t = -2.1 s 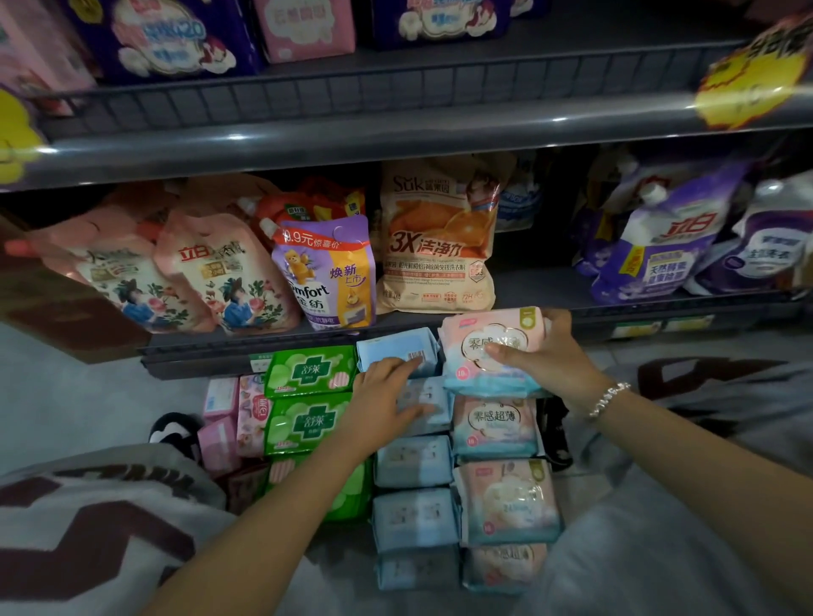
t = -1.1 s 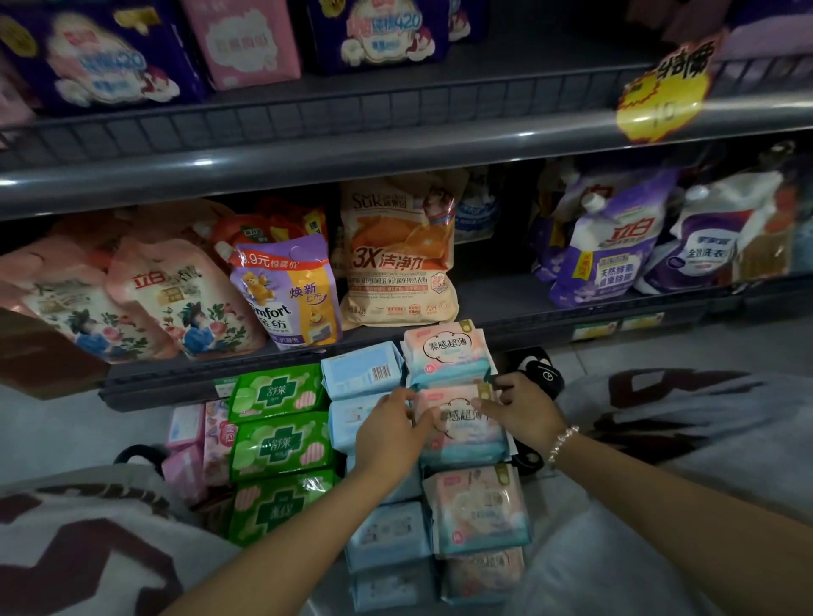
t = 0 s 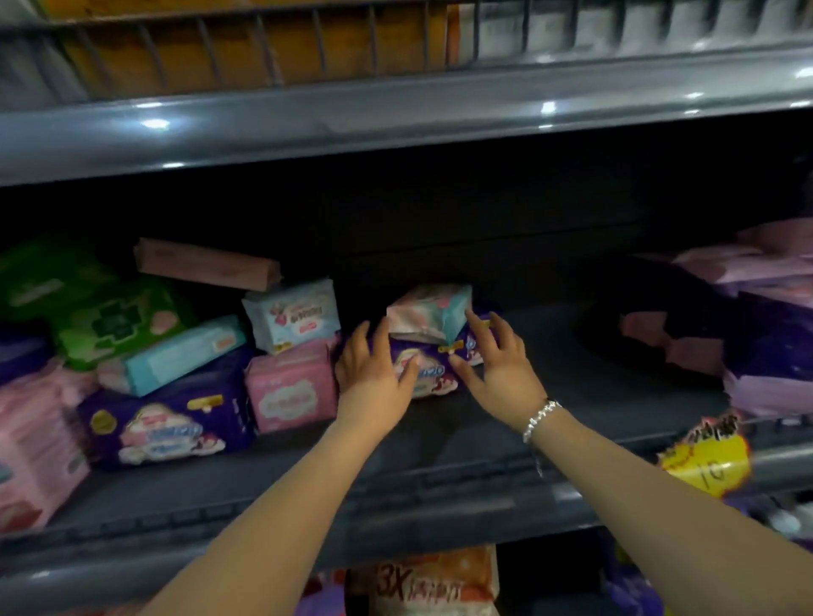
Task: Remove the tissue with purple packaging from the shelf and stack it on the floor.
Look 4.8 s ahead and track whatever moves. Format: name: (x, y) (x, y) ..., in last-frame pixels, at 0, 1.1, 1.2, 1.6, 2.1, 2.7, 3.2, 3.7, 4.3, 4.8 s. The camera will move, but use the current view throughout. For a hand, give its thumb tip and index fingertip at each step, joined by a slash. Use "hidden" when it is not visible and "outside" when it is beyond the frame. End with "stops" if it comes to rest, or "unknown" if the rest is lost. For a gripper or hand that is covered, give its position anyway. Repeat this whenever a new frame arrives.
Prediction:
pink and teal tissue pack: (431, 312) (508, 335) (510, 340) (513, 370) outside outside outside outside outside outside
purple tissue pack: (429, 366) (413, 384) (411, 385) (383, 396) outside outside outside outside outside outside
left hand: (414, 353)/(381, 315) (411, 386)/(401, 334) (408, 395)/(403, 337) (375, 407)/(351, 348) outside outside outside outside outside outside
right hand: (451, 358)/(469, 310) (510, 343)/(543, 323) (513, 348)/(546, 328) (524, 380)/(572, 353) outside/(377, 614) outside outside outside outside outside

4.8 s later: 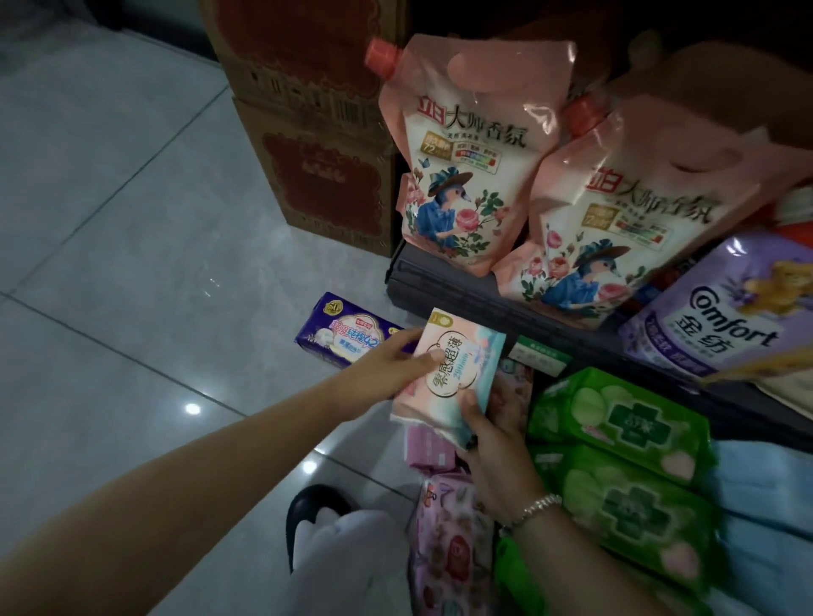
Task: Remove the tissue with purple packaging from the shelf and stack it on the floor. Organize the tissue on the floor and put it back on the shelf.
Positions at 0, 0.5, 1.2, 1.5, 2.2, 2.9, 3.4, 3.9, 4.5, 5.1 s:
pink and teal tissue pack: (448, 375) outside outside outside outside hidden hidden hidden hidden hidden
left hand: (443, 352)/(442, 340) (752, 476)/(761, 402) outside outside outside unknown
right hand: (453, 391)/(466, 372) outside/(751, 418) outside outside outside unknown

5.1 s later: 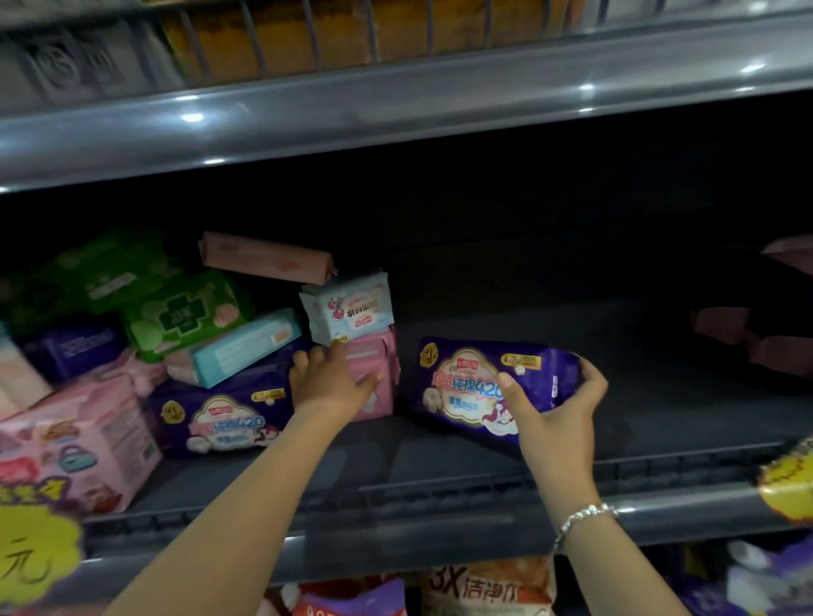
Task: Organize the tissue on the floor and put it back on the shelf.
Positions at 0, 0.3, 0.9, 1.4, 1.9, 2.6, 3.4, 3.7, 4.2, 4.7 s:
purple tissue pack: (493, 387) (488, 394) (356, 508) outside outside outside outside outside outside outside
small pink tissue pack: (366, 381) (368, 399) (165, 552) outside outside outside outside outside outside outside
left hand: (377, 368)/(340, 338) (387, 394)/(348, 345) (192, 531)/(121, 500) outside outside outside outside outside outside outside
right hand: (501, 375)/(565, 353) (498, 382)/(565, 358) (403, 476)/(458, 431) outside outside outside outside outside outside outside

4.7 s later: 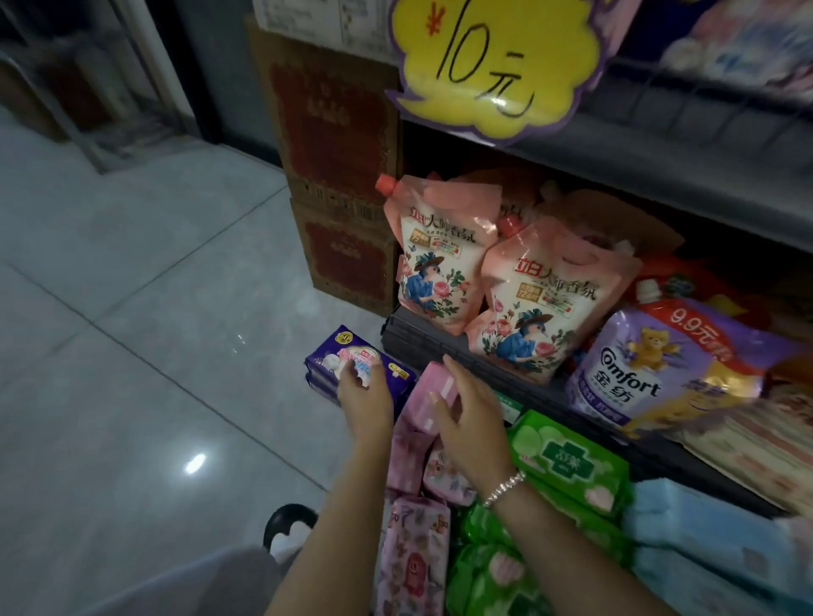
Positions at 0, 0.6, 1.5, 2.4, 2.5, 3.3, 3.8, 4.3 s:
purple tissue pack: (358, 367) (357, 392) stops
small pink tissue pack: (429, 396) (419, 429) stops
pink and teal tissue pack: outside outside outside outside outside (798, 163) (405, 336) (309, 333)
purple tissue pack: (737, 44) (737, 44) (766, 42) outside outside outside (516, 425) (390, 365)
left hand: (372, 360)/(351, 358) (647, 173)/(589, 124) outside outside outside outside/(598, 197) (381, 346)/(345, 369) (299, 347)/(281, 375)
right hand: (433, 390)/(444, 350) (743, 254)/(725, 193) outside outside outside outside (579, 397)/(616, 437) (414, 336)/(433, 351)

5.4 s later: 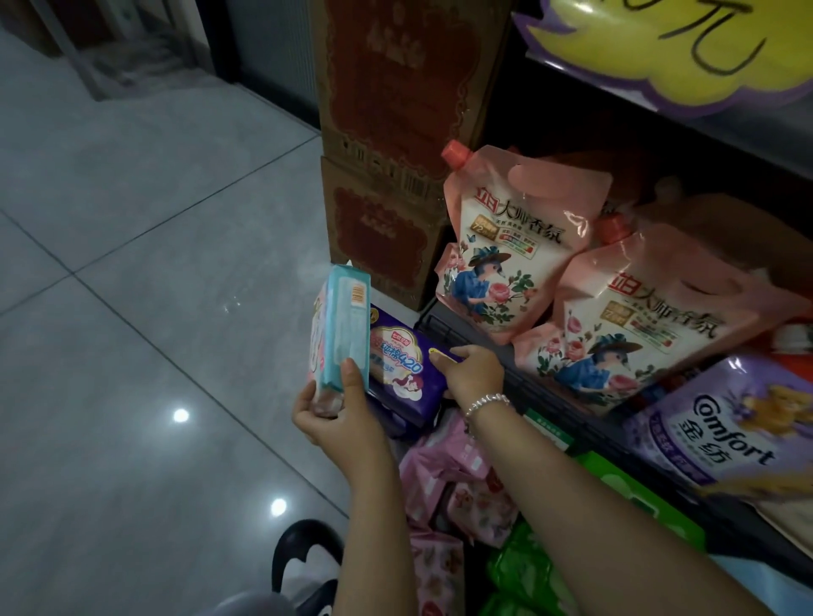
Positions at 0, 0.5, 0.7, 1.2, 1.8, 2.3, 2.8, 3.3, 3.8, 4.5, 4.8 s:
pink and teal tissue pack: (340, 334) (404, 348) (448, 373) (598, 459) outside outside outside outside outside stops
purple tissue pack: (404, 368) (371, 344) stops
left hand: (340, 366)/(312, 382) (383, 383)/(359, 383) (401, 393)/(407, 391) (581, 464)/(546, 439) outside outside outside outside unknown
right hand: (426, 351)/(446, 353) (472, 338)/(491, 308) (512, 355)/(524, 316) (681, 449)/(687, 446) outside outside outside outside outside unknown

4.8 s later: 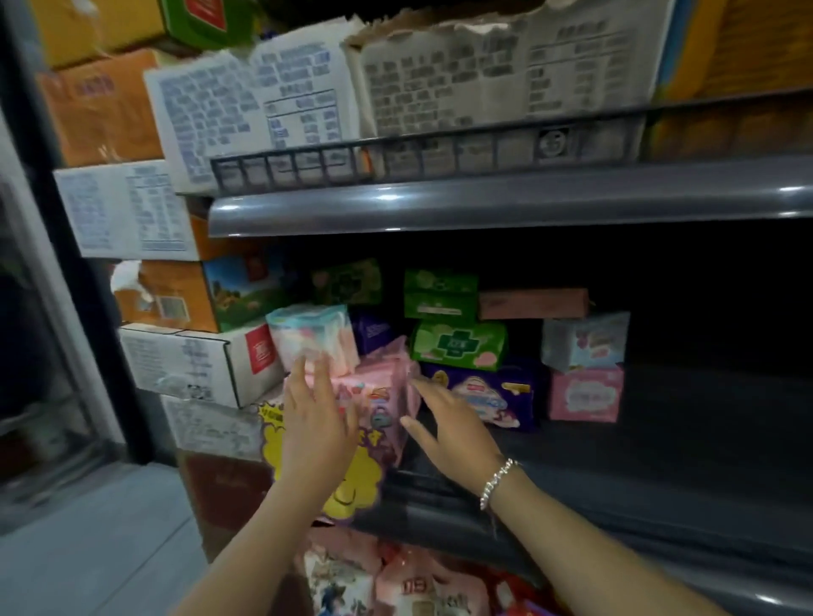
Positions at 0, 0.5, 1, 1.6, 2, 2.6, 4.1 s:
pink and teal tissue pack: (313, 338) (320, 340) (368, 342) (439, 362) (395, 594) outside outside
large pink patterned tissue pack: (366, 400) (354, 410) (412, 429) (596, 463) outside outside outside
left hand: (353, 397)/(322, 361) (339, 342)/(301, 318) (387, 344)/(336, 332) (497, 369)/(395, 341) outside/(359, 603) outside outside
right hand: (400, 413)/(408, 370) (363, 396)/(375, 377) (427, 406)/(446, 392) (656, 416)/(680, 416) outside outside outside

